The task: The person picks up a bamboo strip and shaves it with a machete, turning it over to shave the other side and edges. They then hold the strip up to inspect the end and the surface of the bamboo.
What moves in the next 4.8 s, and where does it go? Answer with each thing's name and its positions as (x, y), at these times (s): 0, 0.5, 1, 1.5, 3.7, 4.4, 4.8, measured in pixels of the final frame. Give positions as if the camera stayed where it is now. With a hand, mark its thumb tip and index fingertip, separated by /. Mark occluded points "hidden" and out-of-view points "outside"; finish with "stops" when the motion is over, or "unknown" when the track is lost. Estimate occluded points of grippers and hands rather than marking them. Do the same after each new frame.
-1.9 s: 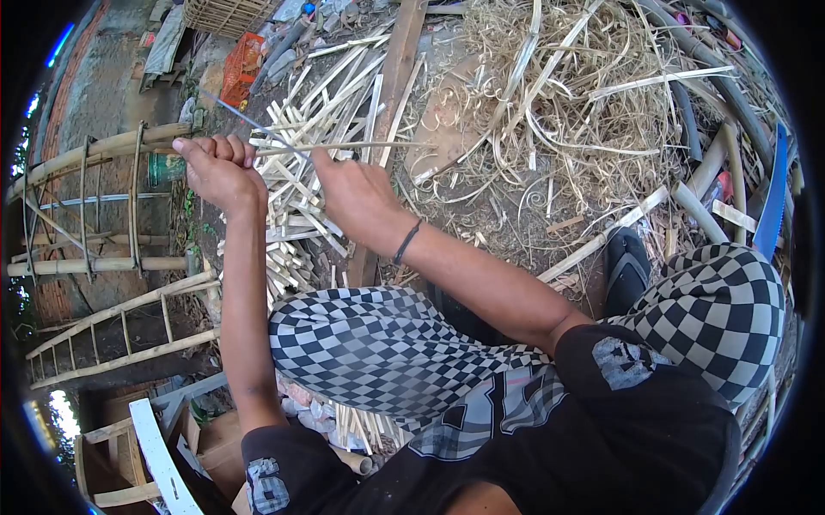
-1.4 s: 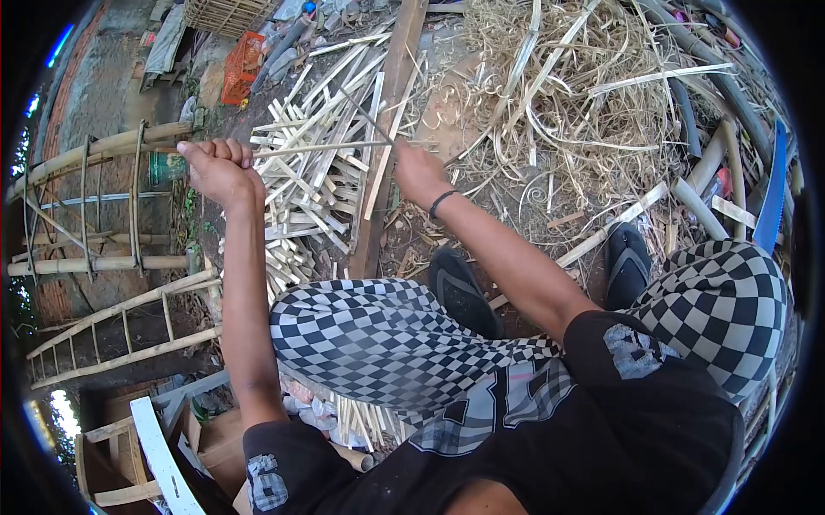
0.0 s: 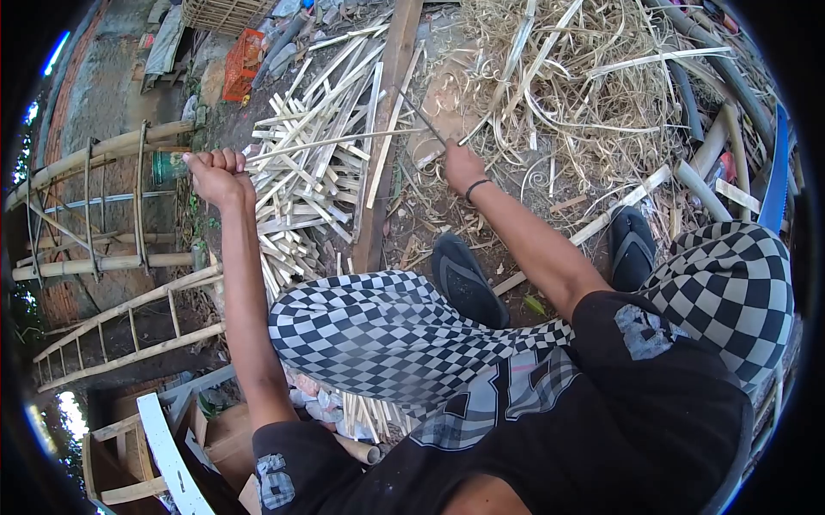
machete: (437, 135) (447, 138) (445, 138) (447, 139) (454, 152) (451, 151) (455, 106)
bamboo strip: (320, 142) (319, 136) (311, 130) (310, 129) (304, 158) (284, 149) (292, 129)
left hand: (182, 151)/(207, 167) (174, 142)/(200, 158) (183, 119)/(198, 130) (184, 115)/(197, 126) (229, 128)/(214, 109) (229, 137)/(214, 128) (205, 158)/(194, 154)
right hand: (442, 153)/(441, 147) (451, 156)/(453, 148) (460, 164)/(462, 153) (460, 164)/(463, 153) (453, 164)/(462, 158) (446, 164)/(453, 166) (425, 98)/(439, 105)

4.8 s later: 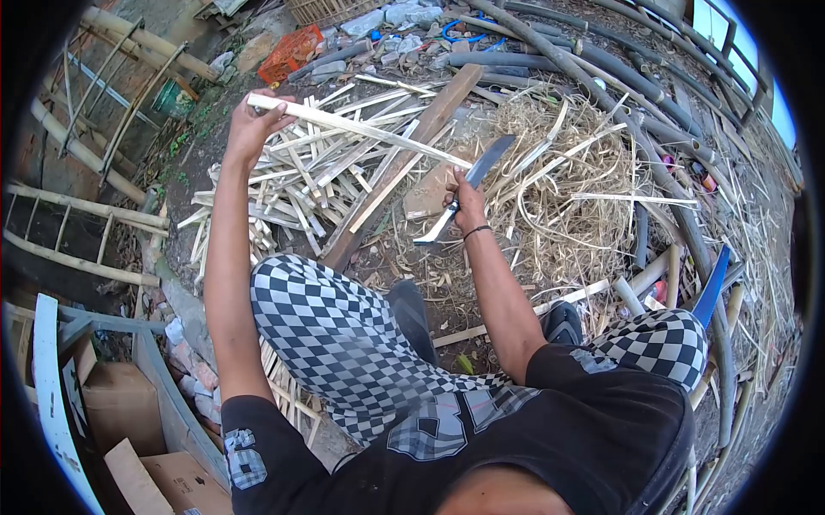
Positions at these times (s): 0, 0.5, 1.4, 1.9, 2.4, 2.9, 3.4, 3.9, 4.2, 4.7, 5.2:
machete: (472, 180) (506, 152) (455, 114) (473, 105) (509, 98) (417, 90) (421, 96) (415, 94) stops
bamboo strip: (363, 129) (376, 125) (408, 183) (397, 198) (378, 141) (404, 144) (405, 148) (405, 150) (411, 145) (410, 152) (404, 149)
left hand: (283, 101)/(275, 91) (263, 126)/(258, 118) (410, 132)/(414, 111) (419, 135)/(431, 111) (380, 88)/(372, 79) (409, 118)/(403, 104) (420, 124)/(410, 113) (419, 125)/(408, 114) (413, 128)/(416, 100) (418, 138)/(424, 124) (425, 139)/(415, 129)
right hand: (455, 164)/(459, 174) (501, 136)/(495, 137) (427, 112)/(432, 112) (451, 89)/(451, 98) (504, 103)/(510, 103) (424, 115)/(422, 89) (428, 121)/(427, 96) (421, 122)/(424, 98) (420, 123)/(426, 97) (423, 141)/(437, 108) (418, 135)/(431, 102)

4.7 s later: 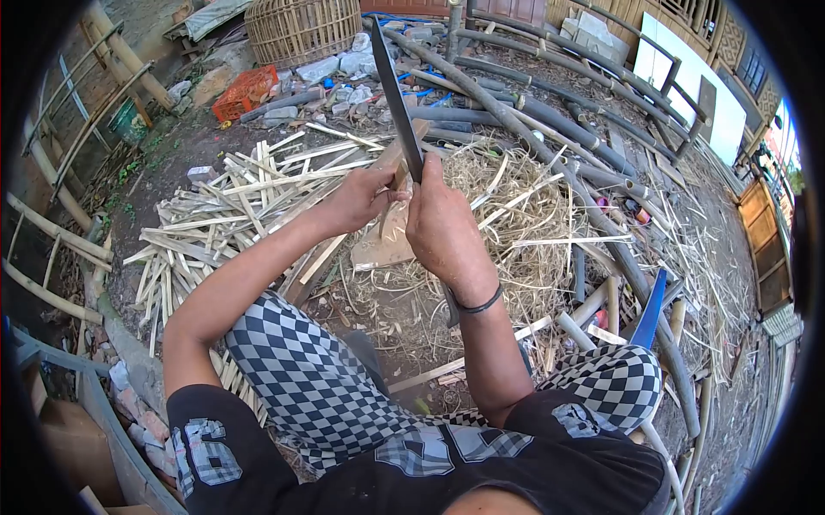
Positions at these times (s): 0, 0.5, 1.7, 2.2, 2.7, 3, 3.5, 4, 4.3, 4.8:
machete: (414, 157) (418, 155) (402, 160) (402, 169) (408, 159) (407, 160) (392, 159) (367, 147) (356, 147) (357, 159)
bamboo strip: (391, 202) (391, 199) (384, 197) (384, 195) (382, 192) (377, 192) (372, 190) (355, 188) (350, 192) (346, 195)
left hand: (399, 190)/(404, 178) (411, 190)/(402, 181) (398, 184)/(393, 172) (395, 183)/(394, 171) (399, 167)/(398, 155) (390, 169)/(397, 160) (383, 167)/(384, 158) (345, 120)/(343, 109) (333, 122)/(332, 114) (333, 135)/(333, 121)
right hand: (416, 192)/(428, 164) (420, 186)/(430, 160) (407, 186)/(414, 164) (407, 193)/(413, 177) (402, 168)/(404, 165) (398, 166)/(400, 180) (388, 169)/(394, 186) (373, 163)/(377, 165) (370, 166)/(370, 161) (356, 167)/(367, 180)

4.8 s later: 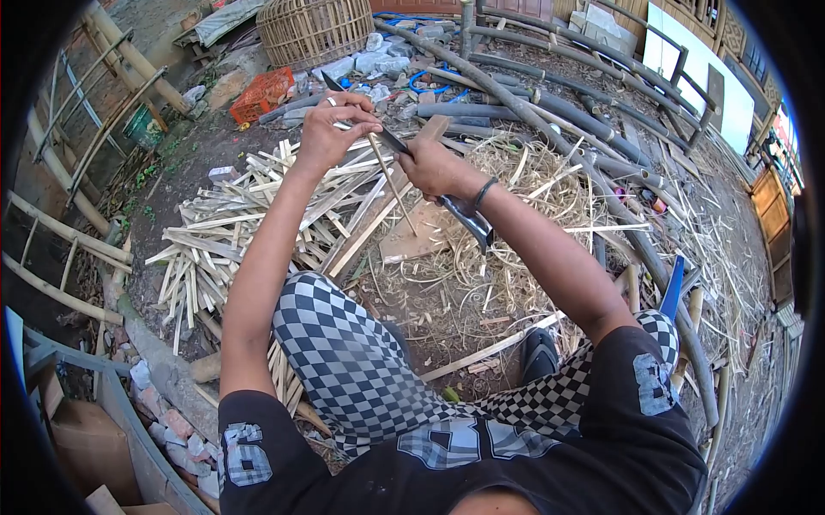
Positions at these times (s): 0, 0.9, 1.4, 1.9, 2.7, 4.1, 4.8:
machete: (398, 147) (409, 136) (403, 143) (413, 143) (396, 144) (405, 113) (415, 132)
bamboo strip: (389, 180) (401, 175) (397, 181) (391, 178) (387, 175) (402, 174) (406, 178)
left hand: (376, 123)/(376, 111) (395, 122)/(392, 108) (392, 120)/(386, 107) (388, 118)/(386, 107) (370, 116)/(367, 107) (391, 132)/(375, 99) (396, 146)/(402, 140)
right hand: (398, 154)/(407, 167) (402, 139)/(412, 164) (403, 148)/(414, 157) (403, 147)/(411, 173) (391, 150)/(402, 174) (408, 115)/(408, 118) (417, 134)/(411, 131)

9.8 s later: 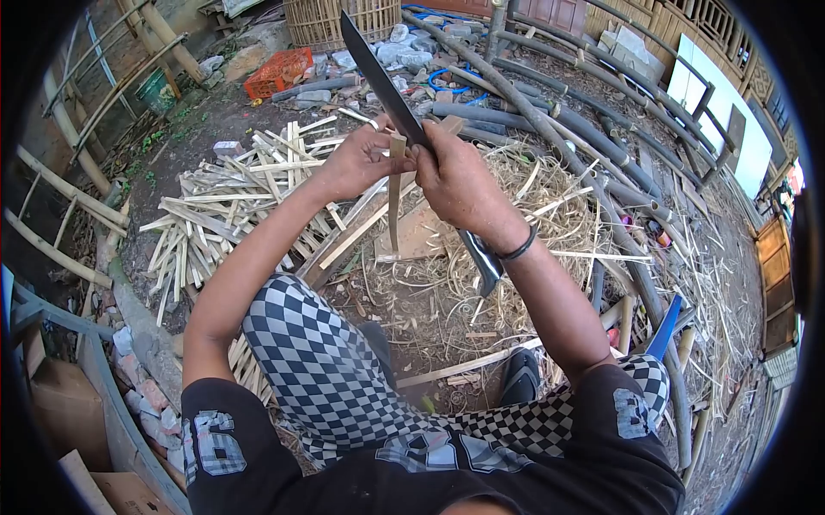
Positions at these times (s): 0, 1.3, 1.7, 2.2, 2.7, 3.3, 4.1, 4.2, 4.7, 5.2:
left hand: (413, 160)/(416, 153) (419, 168)/(414, 178) (418, 168)/(411, 180) (419, 163)/(413, 175) (417, 160)/(413, 171) (418, 157)/(411, 167) (416, 147)/(415, 160) (416, 142)/(413, 155) (406, 152)/(419, 157) (402, 139)/(418, 146)
right hand: (421, 147)/(422, 142) (422, 150)/(429, 148) (421, 145)/(426, 150) (422, 147)/(424, 144) (419, 145)/(424, 145) (421, 151)/(426, 147) (422, 144)/(423, 139) (422, 139)/(423, 134) (412, 155)/(411, 153) (429, 150)/(425, 120)

